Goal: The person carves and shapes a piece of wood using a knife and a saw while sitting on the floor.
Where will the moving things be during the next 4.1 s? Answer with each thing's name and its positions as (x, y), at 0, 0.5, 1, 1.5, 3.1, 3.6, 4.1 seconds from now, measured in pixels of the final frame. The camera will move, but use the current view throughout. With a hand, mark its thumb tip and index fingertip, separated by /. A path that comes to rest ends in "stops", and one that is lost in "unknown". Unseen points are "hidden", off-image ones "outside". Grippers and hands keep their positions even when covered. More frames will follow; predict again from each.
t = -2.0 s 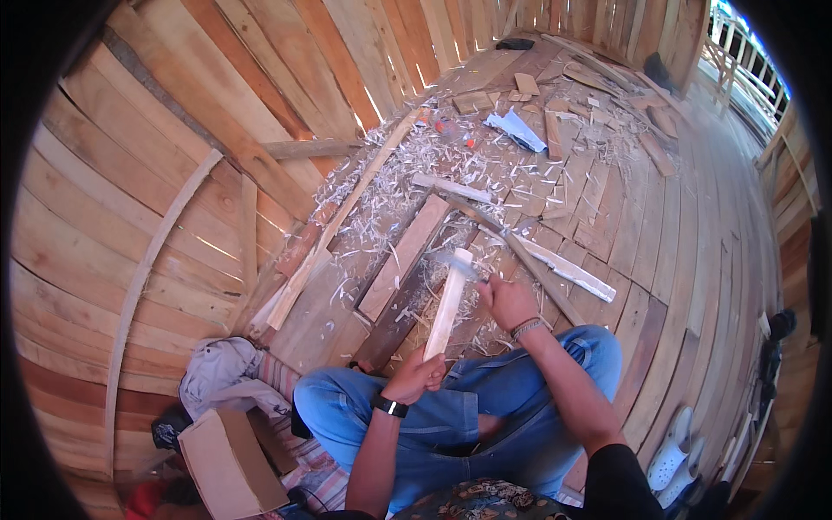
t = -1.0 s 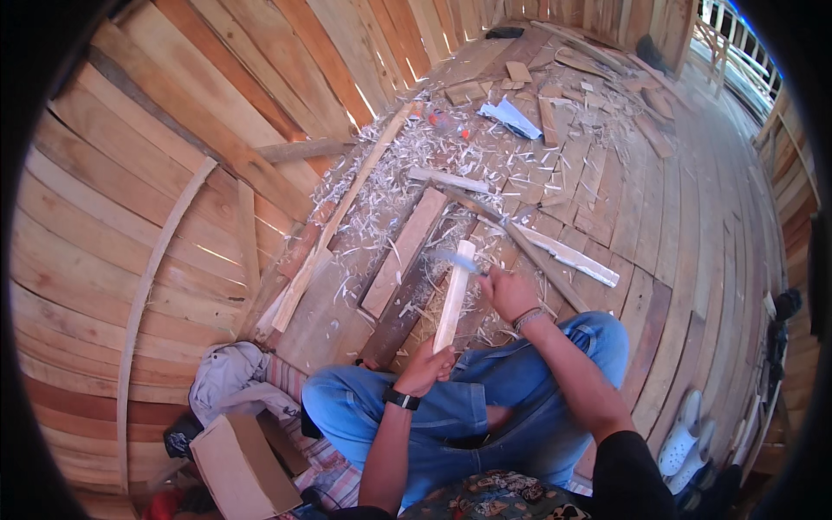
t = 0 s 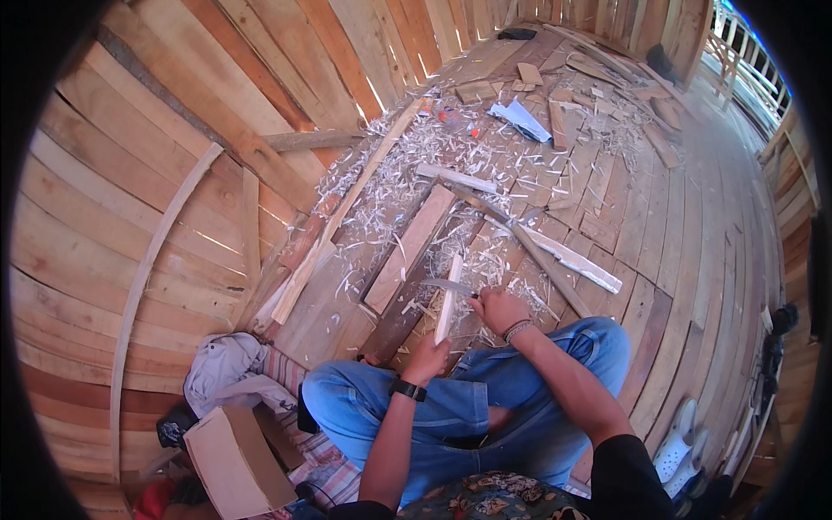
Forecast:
short pale wooden slat: (449, 300) (455, 308) (448, 301) (456, 295) (483, 286) (476, 281) (477, 281)
curved-blade knife: (458, 287) (466, 291) (458, 292) (458, 271) (531, 248) stops
left hand: (450, 340)/(450, 340) (450, 347)/(450, 348) (446, 340)/(452, 334) (440, 330)/(457, 324) (474, 348)/(466, 322) (459, 340)/(454, 317) (451, 337)/(445, 316)
right hand: (469, 305)/(484, 306) (474, 301)/(489, 304) (469, 308)/(484, 306) (465, 293)/(482, 297) (505, 258)/(509, 259) (517, 252)/(518, 260) (507, 259)/(511, 256)

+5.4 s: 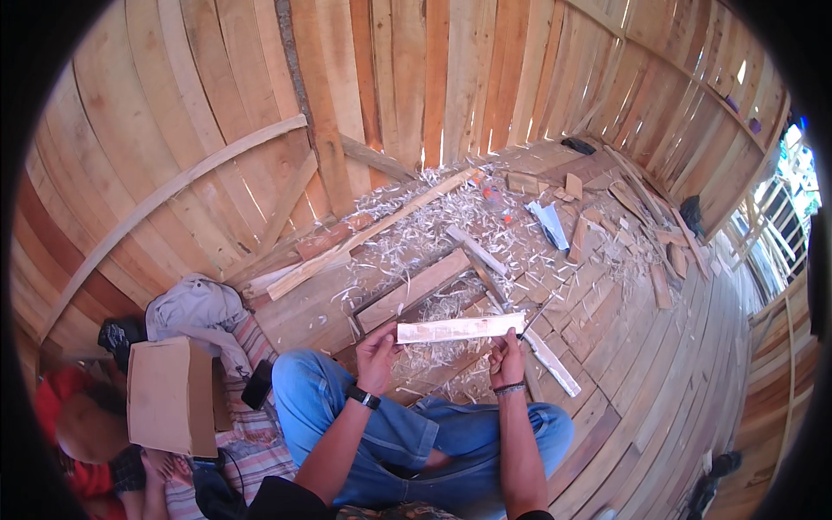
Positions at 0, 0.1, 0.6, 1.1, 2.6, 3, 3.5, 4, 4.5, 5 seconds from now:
short pale wooden slat: (460, 329) (465, 333) (462, 329) (451, 326) (456, 335) (459, 362) (436, 333) (432, 339) (429, 346) (431, 349)
curved-blade knife: (529, 324) (531, 326) (531, 325) (525, 322) (521, 327) (506, 325) (453, 334) (443, 340) (434, 349) (438, 349)
left hand: (390, 336)/(394, 322) (393, 338)/(394, 320) (399, 340)/(399, 328) (385, 337)/(384, 333) (392, 335)/(419, 348) (437, 386)/(446, 392) (427, 368)/(425, 373) (423, 368)/(419, 379) stops
right hand: (514, 329)/(505, 332) (516, 330)/(506, 333) (513, 331)/(507, 334) (502, 332)/(498, 334) (509, 331)/(504, 337) (491, 333)/(489, 334) (460, 355)/(472, 351) (453, 352)/(468, 357) stops

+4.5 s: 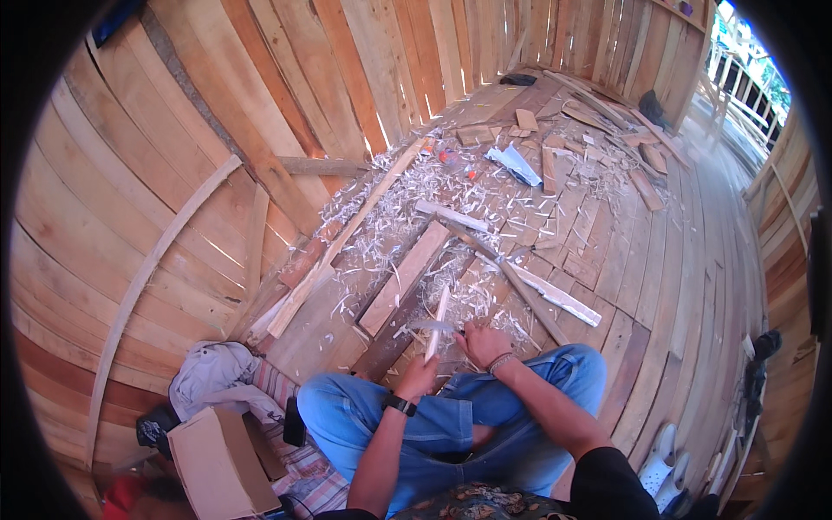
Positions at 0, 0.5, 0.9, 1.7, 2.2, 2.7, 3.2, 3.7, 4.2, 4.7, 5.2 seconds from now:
curved-blade knife: (443, 328) (447, 326) (445, 327) (462, 305) (479, 296) (451, 320) (446, 318) (459, 302) (466, 300) stops
right hand: (460, 327)/(476, 328) (462, 326)/(476, 328) (460, 328)/(474, 331) (467, 321)/(480, 324) (474, 311)/(488, 318) (463, 326)/(476, 329) (461, 323)/(475, 326) (468, 314)/(480, 319) stops

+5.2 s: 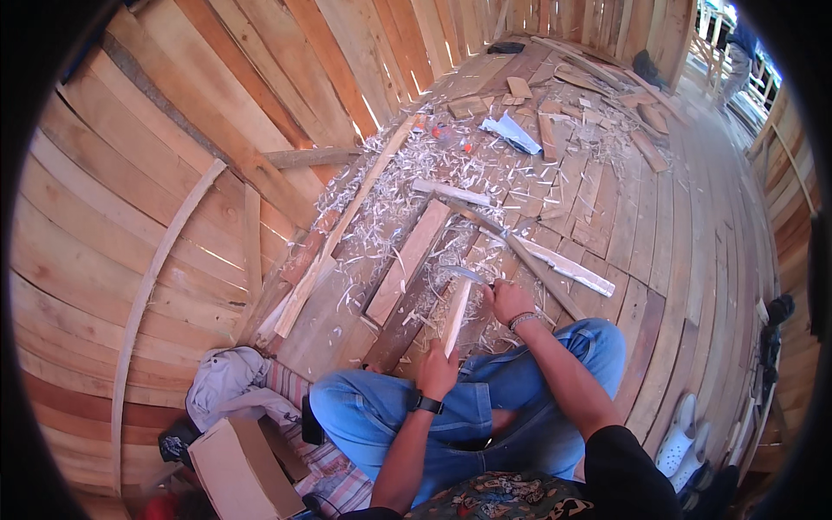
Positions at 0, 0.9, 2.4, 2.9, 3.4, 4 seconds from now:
short pale wooden slat: (456, 316) (447, 316) (402, 300) (413, 309) stops
curved-blade knife: (473, 277) (465, 301) (431, 311) (432, 316) (414, 315) (435, 314)
left hand: (454, 349)/(439, 347) (447, 349)/(431, 345) (374, 286)/(376, 295) (390, 298)/(390, 306) (381, 301)/(382, 308) (378, 304)/(382, 313)
right hand: (479, 299)/(493, 303) (472, 310)/(487, 314) (437, 331)/(445, 333) stops

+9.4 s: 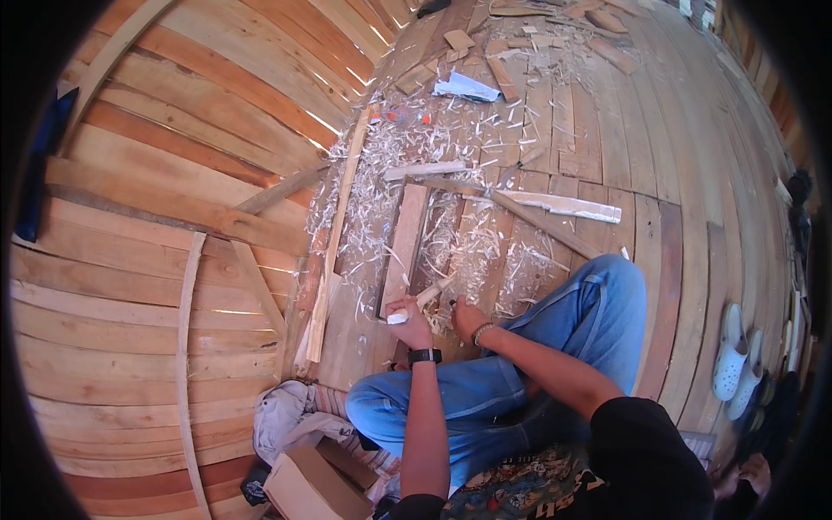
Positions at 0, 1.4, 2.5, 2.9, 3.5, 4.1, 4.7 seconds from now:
short pale wooden slat: (422, 298) (415, 271) (416, 279) (420, 278) (422, 286) (416, 278) (412, 283)
curved-blade knife: (445, 292) (455, 285) (445, 284) (458, 286) (454, 292) (449, 273) (431, 279)
left hand: (407, 294)/(406, 300) (396, 250)/(401, 259) (401, 258)/(404, 273) (399, 261)/(405, 276) (410, 277)/(400, 277) (407, 281)/(393, 271) (396, 291)/(384, 282)
right hand: (460, 311)/(467, 300) (454, 301)/(464, 298) (448, 301)/(461, 296) (455, 299)/(465, 295) (457, 308)/(468, 302) (454, 295)/(461, 293) (442, 301)/(451, 300)

